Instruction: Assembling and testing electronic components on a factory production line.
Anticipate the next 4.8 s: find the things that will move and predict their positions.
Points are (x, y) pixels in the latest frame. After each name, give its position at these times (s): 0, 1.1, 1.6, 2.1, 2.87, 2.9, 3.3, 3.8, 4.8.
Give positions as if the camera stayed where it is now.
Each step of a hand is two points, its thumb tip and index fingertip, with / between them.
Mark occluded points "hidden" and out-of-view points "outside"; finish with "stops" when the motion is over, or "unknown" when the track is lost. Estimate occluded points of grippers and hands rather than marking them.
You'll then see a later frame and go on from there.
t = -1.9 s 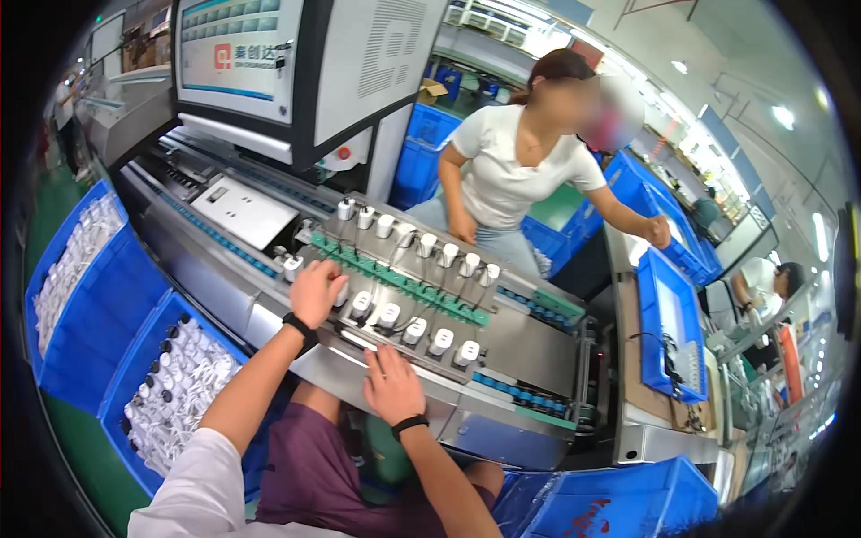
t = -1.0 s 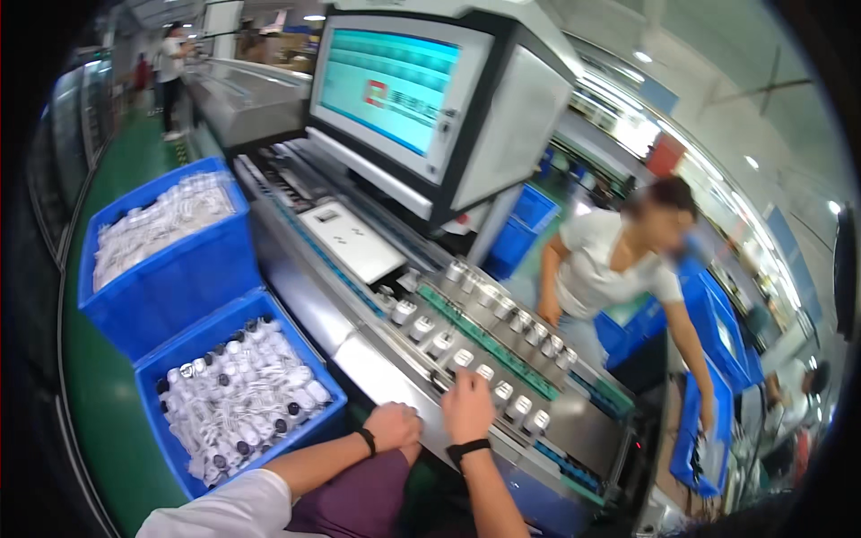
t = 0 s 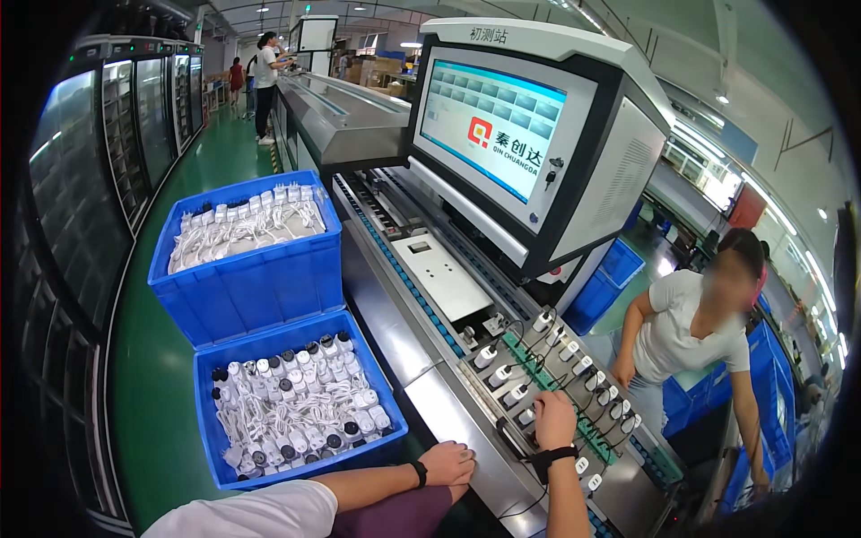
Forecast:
right hand: (539, 402)/(541, 400) (537, 404)/(539, 403) (538, 407)/(541, 404) (542, 408)/(546, 404) (537, 407)/(540, 406) (537, 407)/(540, 406) (532, 411)/(533, 410) (534, 408)/(535, 406) (561, 425)/(573, 411)

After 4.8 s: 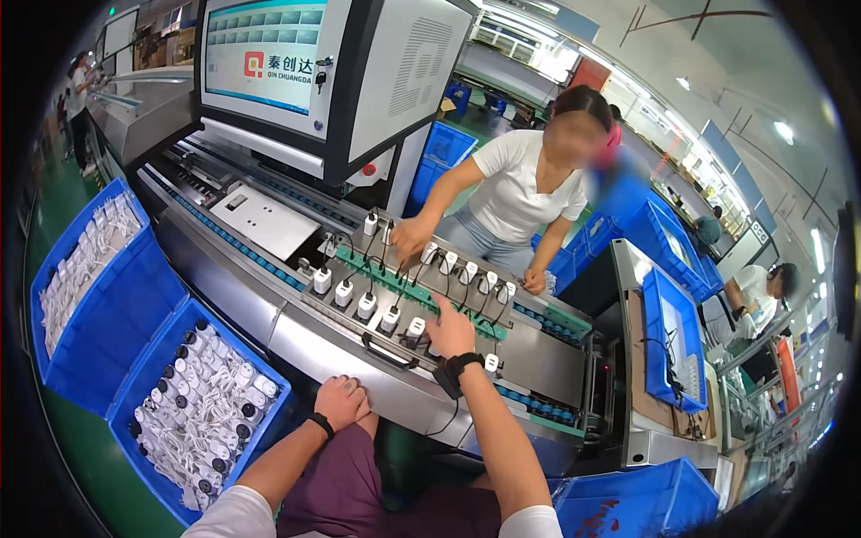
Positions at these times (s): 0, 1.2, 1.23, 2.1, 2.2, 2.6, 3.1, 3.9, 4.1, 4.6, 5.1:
right hand: (432, 320)/(438, 302) (424, 318)/(425, 315) (424, 319)/(426, 316) (443, 322)/(456, 304) (444, 318)/(449, 304) (441, 319)/(451, 307) (451, 324)/(448, 316) (453, 336)/(461, 314) (463, 336)/(487, 311) (484, 332)/(482, 329) (481, 341)/(479, 337)

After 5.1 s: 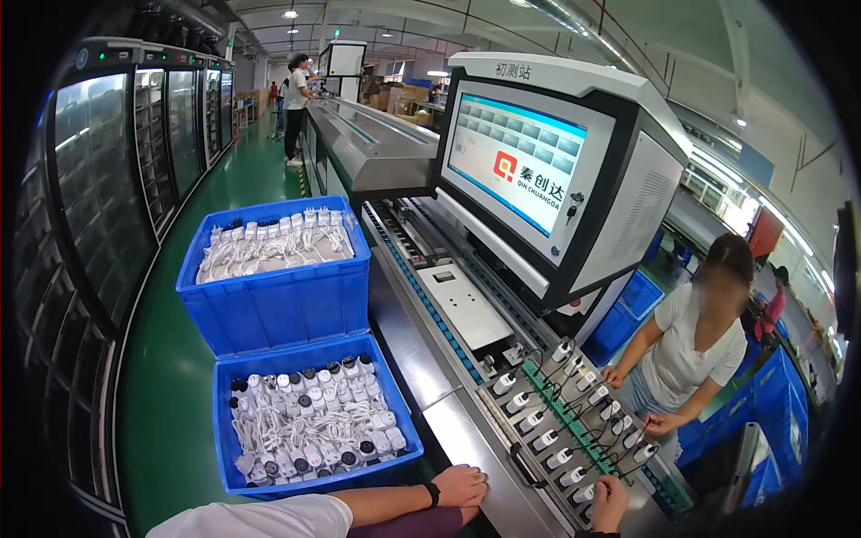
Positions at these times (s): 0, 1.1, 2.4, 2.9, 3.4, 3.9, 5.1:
right hand: (604, 486)/(604, 482) (602, 485)/(600, 484) (592, 488)/(591, 484) (592, 490)/(598, 481) (620, 497)/(618, 491) (615, 498)/(618, 492) outside

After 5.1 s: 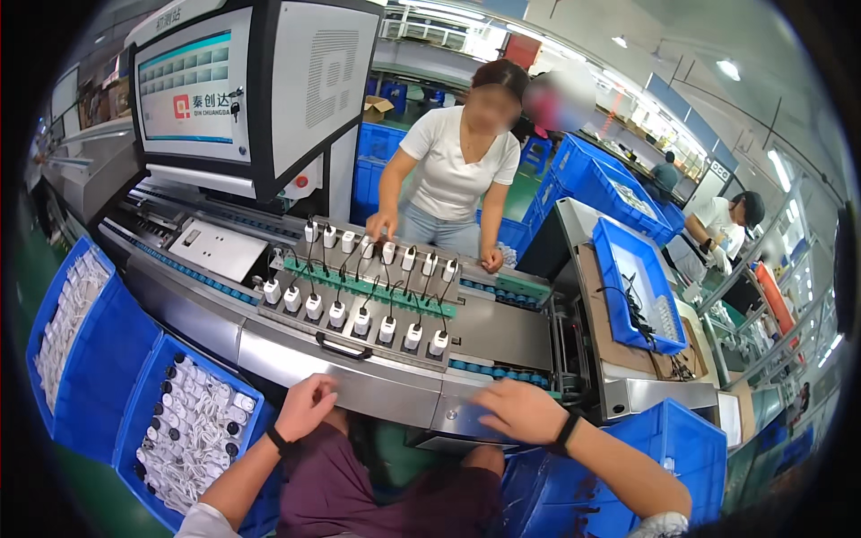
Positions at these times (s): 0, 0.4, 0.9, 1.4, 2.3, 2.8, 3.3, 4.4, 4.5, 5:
left hand: (337, 399)/(336, 393) outside outside outside outside (364, 404)/(367, 407) (360, 395)/(368, 407) (361, 398)/(366, 408) (362, 399)/(366, 407) (376, 396)/(379, 408)
right hand: (485, 418)/(479, 400) (508, 449)/(503, 427) (507, 454)/(502, 436) (505, 453)/(504, 437) (502, 454)/(505, 435) (543, 408)/(541, 389) (549, 403)/(545, 383) (540, 411)/(538, 394) (531, 416)/(530, 399) (439, 441)/(413, 414)

